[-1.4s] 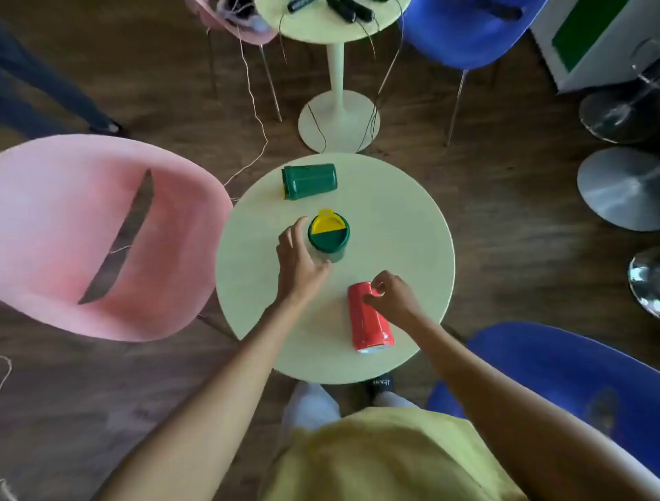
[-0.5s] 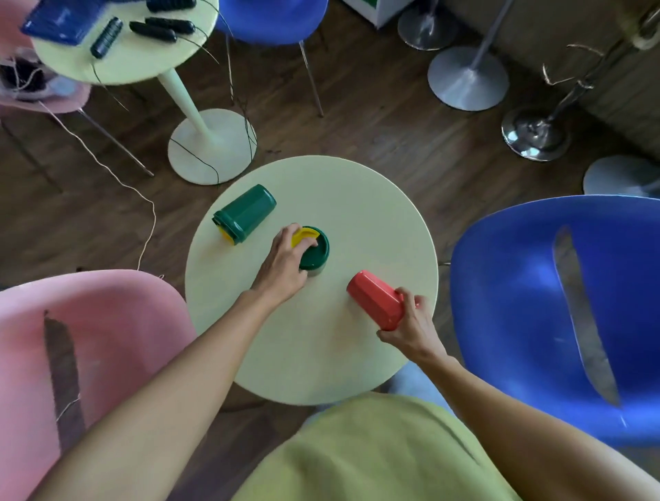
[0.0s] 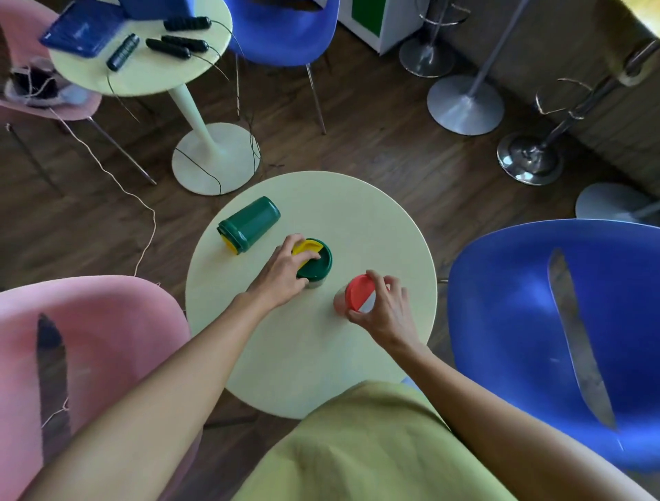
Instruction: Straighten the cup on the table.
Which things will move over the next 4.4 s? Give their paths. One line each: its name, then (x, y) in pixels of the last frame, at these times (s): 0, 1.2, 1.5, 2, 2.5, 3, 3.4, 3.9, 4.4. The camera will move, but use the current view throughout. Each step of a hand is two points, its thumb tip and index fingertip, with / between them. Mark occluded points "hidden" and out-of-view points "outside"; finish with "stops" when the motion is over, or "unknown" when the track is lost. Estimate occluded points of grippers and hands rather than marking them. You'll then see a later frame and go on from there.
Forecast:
green cup with yellow lid flap: (312, 262) (312, 262) (313, 262) (316, 262) (324, 255) (323, 255) (317, 256) stops
red cup with white lid flap: (358, 295) (345, 284) (344, 285) (347, 283) (341, 288) stops
left hand: (303, 279)/(317, 257) (302, 280)/(316, 257) (302, 281)/(317, 257) (307, 280)/(316, 235) (319, 275)/(324, 228) (310, 272)/(323, 228) (248, 242)/(246, 221) (255, 247)/(218, 223) (258, 252)/(233, 227)
right hand: (345, 310)/(368, 271) (331, 306)/(355, 263) (329, 305)/(355, 263) (331, 304)/(357, 263) (324, 310)/(352, 269) (321, 311)/(351, 269) (337, 278)/(345, 254) (317, 252)/(307, 230) (321, 251)/(309, 231)

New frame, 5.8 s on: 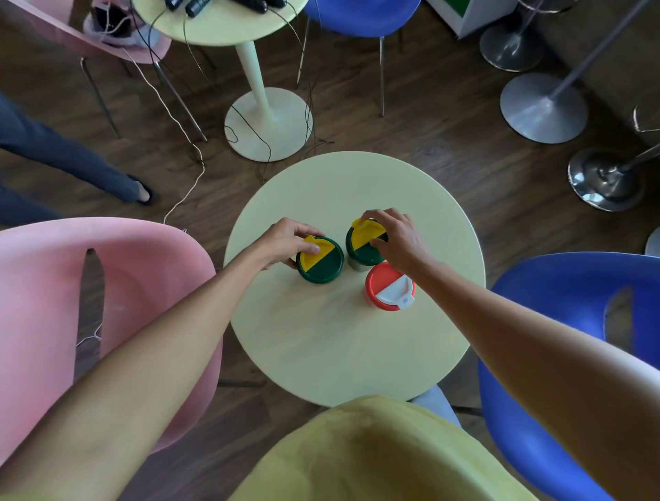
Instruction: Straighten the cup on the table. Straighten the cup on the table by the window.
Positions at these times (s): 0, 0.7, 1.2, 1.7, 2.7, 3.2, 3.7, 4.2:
red cup with white lid flap: (390, 287) (390, 287) (388, 286) (371, 295) (367, 289) (352, 275) (352, 275) hidden
left hand: (317, 252)/(324, 238) (325, 254)/(330, 242) (326, 252)/(333, 240) (325, 252)/(332, 240) (325, 250)/(323, 230) (438, 277)/(452, 263) outside outside
right hand: (374, 240)/(364, 216) (375, 244)/(369, 214) (372, 309)/(393, 275) (358, 318)/(377, 287) (359, 301)/(382, 272) (467, 309)/(485, 292) outside outside

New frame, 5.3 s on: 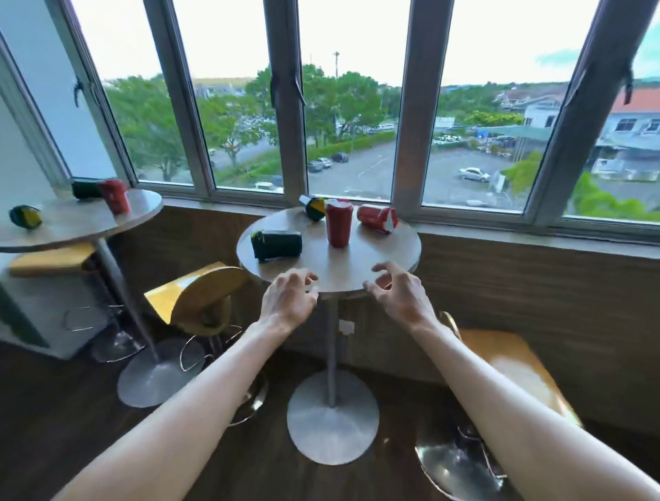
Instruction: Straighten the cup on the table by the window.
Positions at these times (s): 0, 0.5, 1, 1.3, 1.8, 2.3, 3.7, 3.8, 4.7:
green cup with yellow lid flap: (276, 245) (276, 245) (280, 243) (281, 241) (291, 224) (300, 220) (305, 212) (308, 210) (317, 205)
left hand: (316, 286)/(316, 277) (285, 225)/(288, 218) (270, 254)/(269, 234) (272, 250)/(271, 230) (289, 226)/(281, 207) (306, 218)/(296, 195) (309, 211)/(302, 190) (312, 211)/(304, 191) (321, 211)/(316, 191)
right hand: (364, 284)/(372, 271) (327, 212)/(337, 204) (319, 213)/(331, 202) (322, 213)/(332, 202) (321, 220)/(326, 205) (318, 217)/(329, 206) (325, 224)/(329, 206) (327, 224)/(330, 206) (333, 193)/(334, 195)

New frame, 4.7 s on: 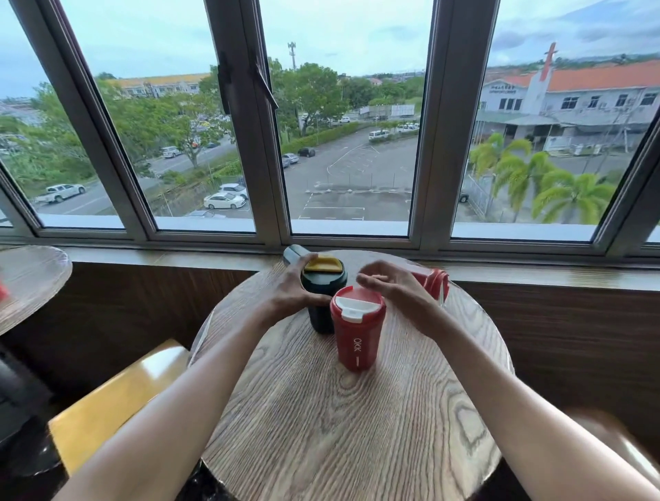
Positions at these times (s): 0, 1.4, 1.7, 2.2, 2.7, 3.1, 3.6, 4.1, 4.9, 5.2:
green cup with yellow lid flap: (324, 291) (325, 278) (325, 279) (334, 285) (358, 298) (361, 298) (359, 285) stops
red cup with white lid flap: (358, 329) (321, 332) stops
red cup with white lid flap: (430, 284) (430, 284) (430, 284) (430, 284) (430, 284) (430, 284) (415, 280) (427, 296) (373, 337) (372, 334)
left hand: (332, 303)/(317, 258) (335, 346)/(297, 302) (333, 343)/(300, 300) (331, 344)/(296, 301) (331, 347)/(298, 300) (327, 325)/(304, 297) (329, 330)/(310, 306) (329, 331)/(309, 306) (325, 337)/(308, 309) (324, 340)/(310, 309)
right hand: (358, 278)/(356, 278) (307, 287)/(312, 264) (326, 274)/(318, 264) (336, 271)/(323, 264) (364, 272)/(349, 268) (371, 269)/(373, 261) (414, 303)/(437, 273) (413, 312)/(451, 274) (359, 348)/(376, 306) (359, 346)/(375, 302)

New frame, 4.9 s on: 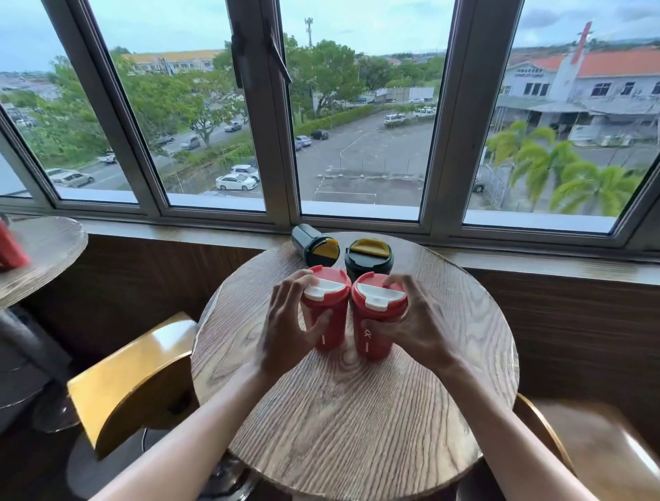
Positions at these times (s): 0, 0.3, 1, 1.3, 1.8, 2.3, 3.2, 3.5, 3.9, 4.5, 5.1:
green cup with yellow lid flap: (369, 261) (369, 261) (369, 261) (369, 261) (369, 261) (369, 261) (363, 259) (361, 259) (358, 258) (354, 258) (353, 255)
red cup with white lid flap: (377, 314) (377, 311) (366, 311) (359, 309) (357, 312) (353, 302) stops
green cup with yellow lid flap: (315, 245) (315, 245) (315, 245) (315, 245) (315, 245) (315, 245) (335, 237) (319, 251) (315, 251) (309, 250) (310, 258)
left hand: (330, 313)/(314, 285) (329, 316)/(316, 284) (329, 319)/(308, 278) (322, 316)/(302, 274) (313, 306)/(301, 274) (284, 256)/(289, 245) (324, 259)/(336, 229) (310, 271)/(331, 245) (306, 253)/(328, 226) (303, 247)/(330, 230) (304, 259)/(329, 241)
right hand: (363, 325)/(383, 285) (363, 323)/(382, 281) (356, 324)/(374, 282) (349, 323)/(368, 280) (357, 280)/(368, 279) (343, 236)/(349, 225) (367, 255)/(368, 237) stops

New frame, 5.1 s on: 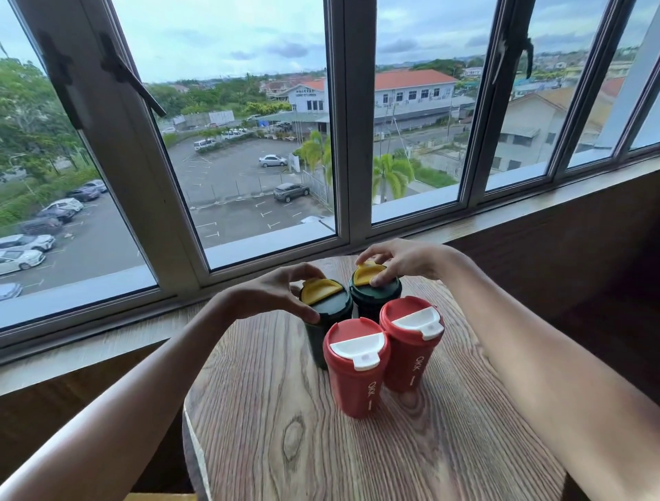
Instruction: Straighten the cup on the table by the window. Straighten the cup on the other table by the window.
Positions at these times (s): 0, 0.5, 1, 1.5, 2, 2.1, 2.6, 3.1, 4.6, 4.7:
left hand: (314, 320)/(325, 287) (315, 323)/(328, 286) (314, 323)/(330, 285) (305, 276)/(303, 270) (54, 368)/(61, 368) outside unknown
right hand: (374, 285)/(357, 266) (372, 282)/(356, 264) (377, 284)/(354, 266) (351, 253)/(345, 248) (129, 307)/(116, 309) (37, 357)/(16, 363) unknown

